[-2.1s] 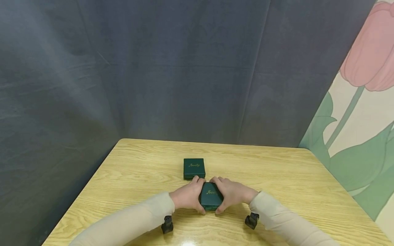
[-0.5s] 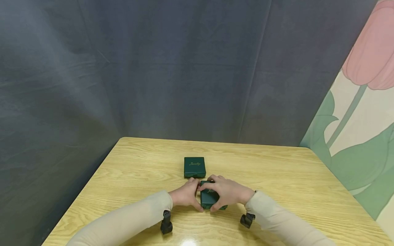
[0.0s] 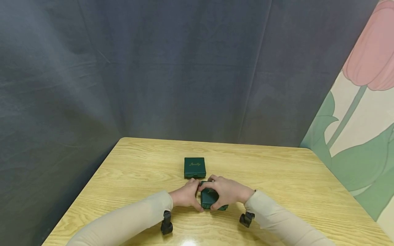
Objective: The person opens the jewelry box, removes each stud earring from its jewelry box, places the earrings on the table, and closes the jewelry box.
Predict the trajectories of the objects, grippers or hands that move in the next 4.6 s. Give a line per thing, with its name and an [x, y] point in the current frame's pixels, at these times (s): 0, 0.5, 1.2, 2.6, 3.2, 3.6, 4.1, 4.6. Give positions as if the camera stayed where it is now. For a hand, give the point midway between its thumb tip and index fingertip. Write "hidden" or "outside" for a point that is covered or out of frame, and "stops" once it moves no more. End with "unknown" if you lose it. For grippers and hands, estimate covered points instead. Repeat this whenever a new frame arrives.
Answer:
green jewelry box lid: [214, 194] [214, 193] [222, 161] [227, 170] stops
right hand: [209, 200] [210, 199] [219, 161] [218, 178] [219, 191] [219, 192] [219, 191] [219, 189]

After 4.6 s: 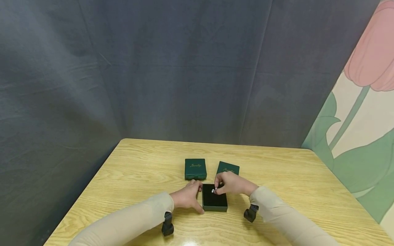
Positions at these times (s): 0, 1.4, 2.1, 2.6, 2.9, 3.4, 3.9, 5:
small stud earring: [216, 190] [230, 194] stops
right hand: [220, 190] [235, 195] [235, 197] [233, 192] [222, 183] [217, 193] stops

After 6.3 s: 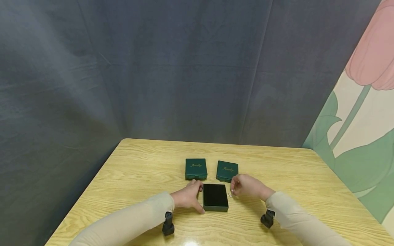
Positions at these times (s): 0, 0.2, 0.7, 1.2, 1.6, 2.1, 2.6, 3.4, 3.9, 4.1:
right hand: [238, 192] [237, 194] [238, 195] [237, 195] [237, 195] [236, 182] [236, 176] [228, 170] [231, 165] [229, 163]

